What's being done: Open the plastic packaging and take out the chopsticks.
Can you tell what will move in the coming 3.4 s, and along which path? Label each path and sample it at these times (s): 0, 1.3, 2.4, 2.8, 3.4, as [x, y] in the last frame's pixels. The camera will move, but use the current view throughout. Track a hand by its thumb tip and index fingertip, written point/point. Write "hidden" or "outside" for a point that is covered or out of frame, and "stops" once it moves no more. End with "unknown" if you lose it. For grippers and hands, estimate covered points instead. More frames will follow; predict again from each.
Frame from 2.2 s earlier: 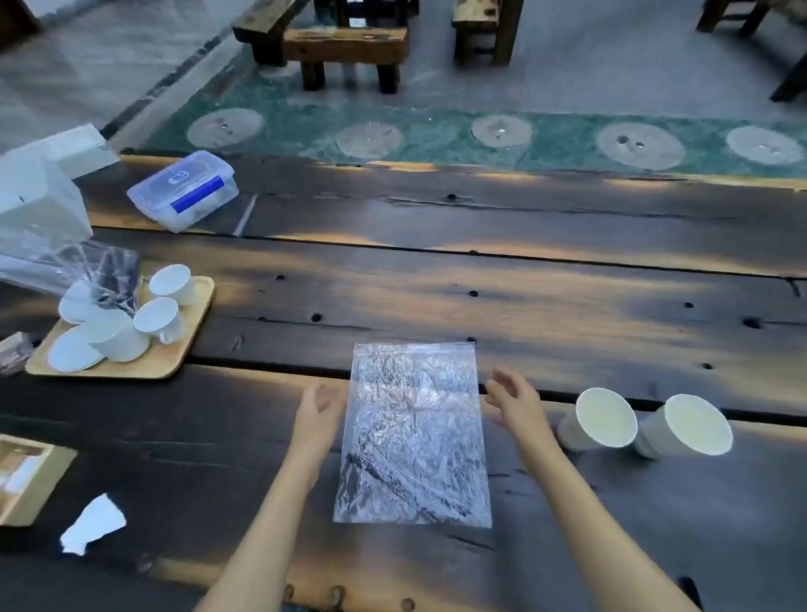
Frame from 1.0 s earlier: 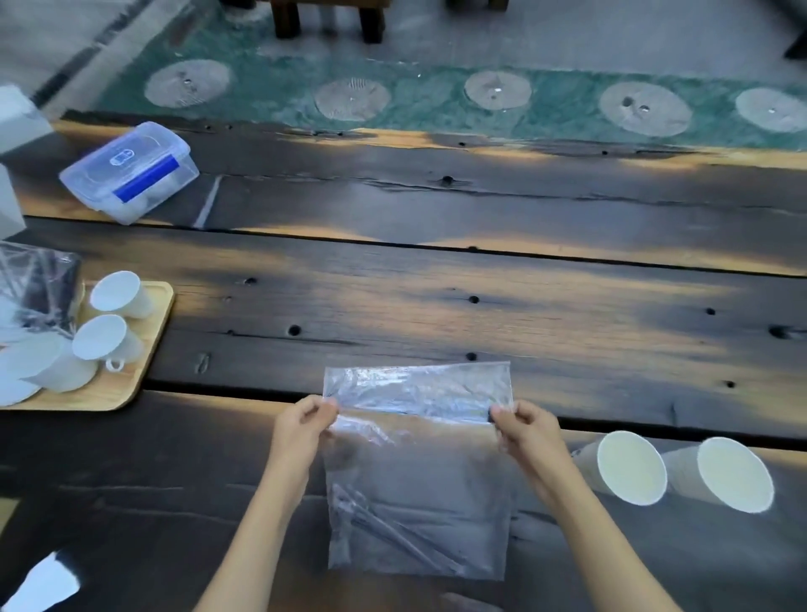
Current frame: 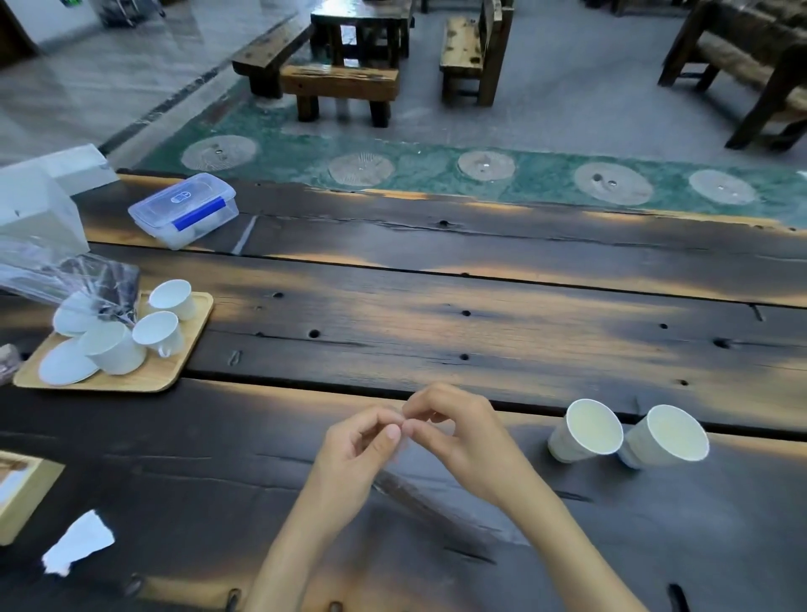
clear plastic bag: [435, 486] [447, 482] [478, 452] [436, 416] [413, 416]
bunch of bare black chopsticks: [429, 507] [405, 526] [362, 463] [337, 437] [332, 427]
bunch of plastic-wrapped chopsticks: [436, 510] [413, 528] [366, 463] [342, 437] [336, 427]
left hand: [402, 425]/[411, 437] [392, 382]/[394, 395] [373, 467]/[373, 431] [344, 433]/[334, 408] [341, 429]/[332, 405]
right hand: [405, 422]/[401, 421] [483, 434]/[486, 419] [550, 322]/[539, 310] [573, 333]/[554, 327] [535, 358]/[540, 366]

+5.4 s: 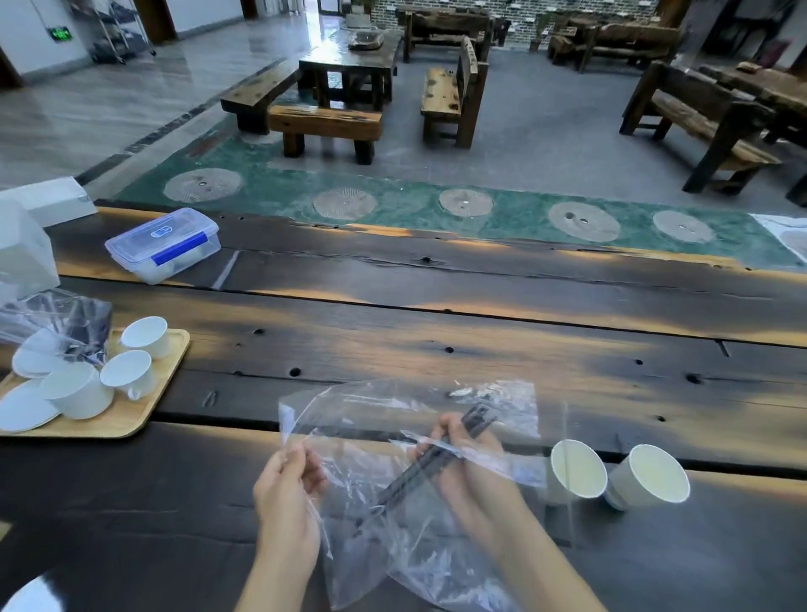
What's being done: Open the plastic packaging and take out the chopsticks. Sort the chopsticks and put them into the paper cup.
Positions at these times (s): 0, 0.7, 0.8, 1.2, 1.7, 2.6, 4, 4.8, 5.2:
clear plastic bag: [416, 486] [295, 502] [282, 504] [296, 493] stops
bunch of bare black chopsticks: [431, 462] [514, 437] [495, 467] [478, 522] [460, 533] [459, 521] [413, 515] [489, 495] [536, 484]
bunch of plastic-wrapped chopsticks: [435, 464] [514, 442] [492, 475] [480, 532] [458, 537] stops
right hand: [447, 415]/[444, 421] [535, 395]/[531, 404] [503, 421]/[502, 431] [471, 486]/[470, 483] [497, 508]/[488, 498] [501, 538]/[505, 538] [466, 502]/[467, 507] [494, 462]/[490, 459] [538, 468]/[542, 462]

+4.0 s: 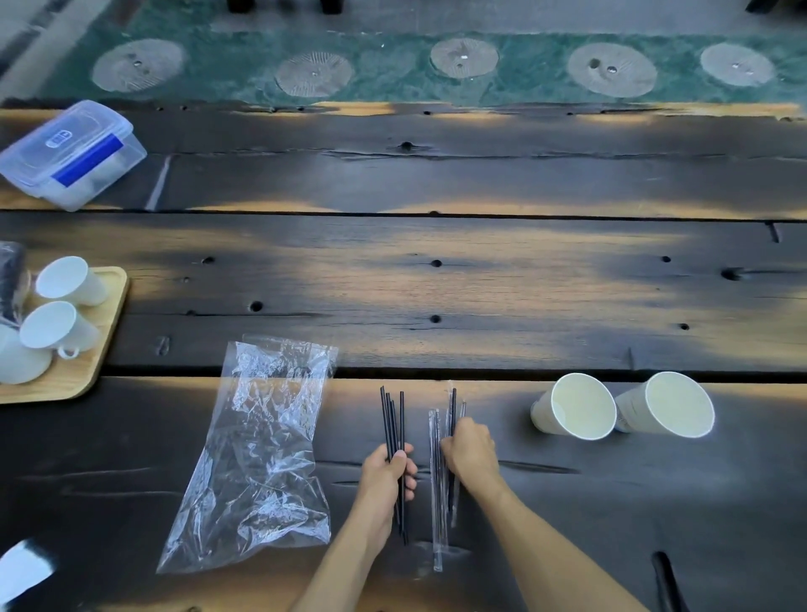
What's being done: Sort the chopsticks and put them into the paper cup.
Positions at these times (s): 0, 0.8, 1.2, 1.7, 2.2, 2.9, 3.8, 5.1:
bunch of bare black chopsticks: [395, 461] [475, 454] [531, 438] [636, 400] [600, 405] stops
bunch of plastic-wrapped chopsticks: [441, 486] [441, 486] [441, 486] [441, 486] [441, 486] [441, 483] [494, 415] [635, 443]
left hand: [399, 457]/[414, 456] [477, 458]/[487, 481] [487, 465]/[498, 486] [429, 463]/[440, 465] [414, 464]/[425, 463] [432, 467]/[453, 470] [468, 435]/[482, 461] [539, 459]/[544, 464]
right hand: [454, 440]/[456, 445] [479, 423]/[476, 417] [534, 429]/[539, 422] [631, 397]/[630, 385] [661, 384]/[665, 354] [445, 466]/[436, 460] [497, 393]/[499, 387] [677, 439]/[675, 434]

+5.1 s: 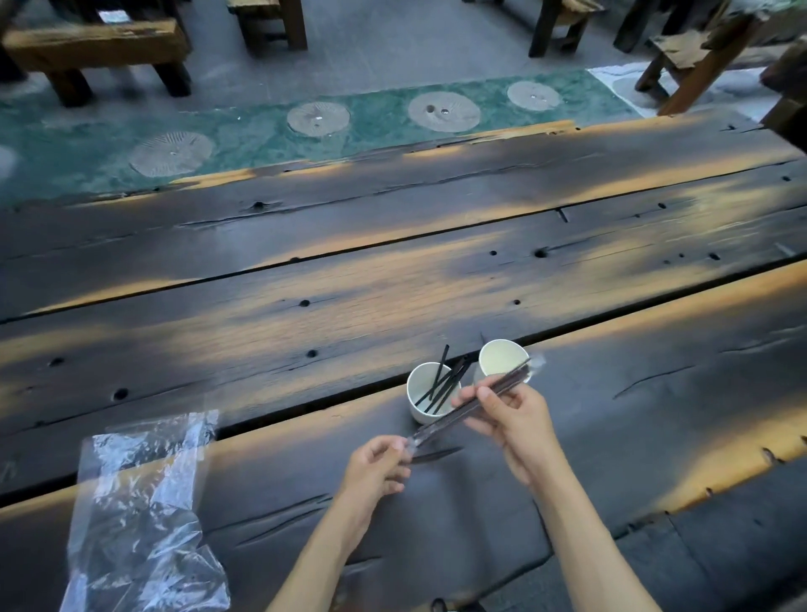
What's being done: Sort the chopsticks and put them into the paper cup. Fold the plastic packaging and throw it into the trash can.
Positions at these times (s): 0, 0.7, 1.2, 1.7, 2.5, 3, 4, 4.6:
clear plastic bag: [145, 520] [145, 520] [145, 520] [145, 520] [112, 553] [206, 503] [290, 441] [298, 454]
bunch of plastic-wrapped chopsticks: [474, 404] [552, 341] [524, 359] stops
left hand: [402, 445]/[409, 447] [424, 515]/[397, 441] [423, 511]/[395, 441] [319, 523]/[300, 515] outside [226, 609]/outside [250, 528]/[260, 525] [256, 570]/[256, 576]
right hand: [477, 388]/[479, 385] [545, 335]/[544, 333] [540, 334]/[543, 328] [437, 360]/[423, 349] [220, 514]/[229, 531] [279, 463]/[274, 469] [339, 489]/[351, 494] [391, 514]/[393, 524]

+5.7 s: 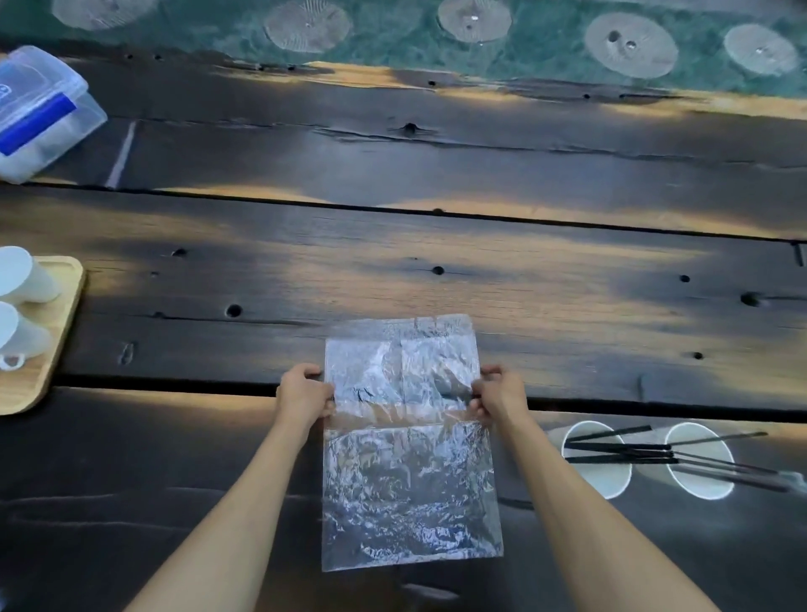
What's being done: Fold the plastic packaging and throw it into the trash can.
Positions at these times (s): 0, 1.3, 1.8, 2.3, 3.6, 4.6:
clear plastic bag: [409, 442] [396, 493] [395, 494] [395, 491] [377, 492] [380, 489]
left hand: [327, 389]/[321, 372] [277, 513]/[288, 493] [374, 532]/[387, 542] [329, 513]/[340, 513] [336, 476]/[345, 448] [359, 465]/[351, 409]
right hand: [483, 392]/[482, 377] [499, 504]/[480, 489] [407, 538]/[394, 531] [510, 496]/[499, 496] [372, 498]/[376, 475] [426, 486]/[425, 491]

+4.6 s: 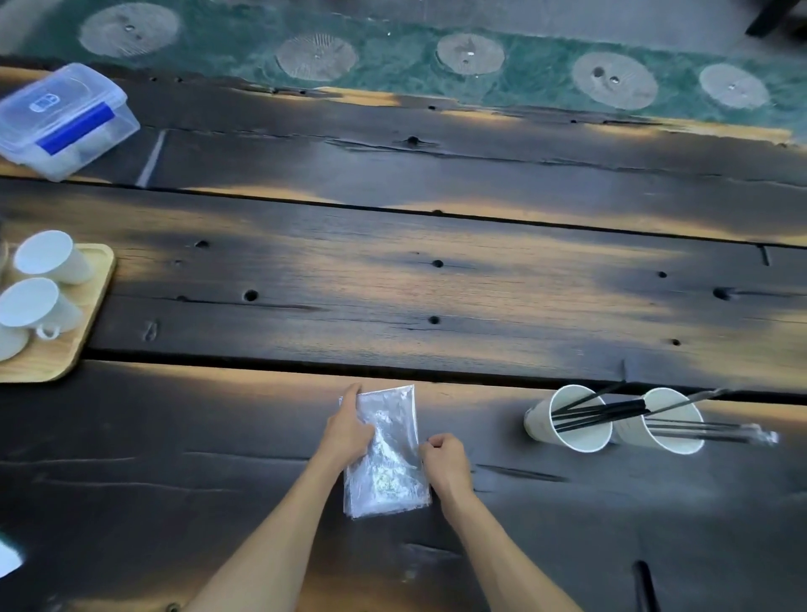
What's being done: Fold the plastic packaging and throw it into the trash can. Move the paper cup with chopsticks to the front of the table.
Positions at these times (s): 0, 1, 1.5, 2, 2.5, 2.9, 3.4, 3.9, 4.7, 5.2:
clear plastic bag: [385, 450] [365, 460] [345, 508] outside outside outside outside outside stops
left hand: [365, 430]/[358, 381] [329, 418]/[320, 426] [285, 532]/[293, 522] outside outside outside outside outside outside unknown
right hand: [426, 450]/[426, 452] [406, 424]/[413, 431] [387, 439]/[390, 444] outside outside outside outside [245, 604]/[240, 605] outside outside

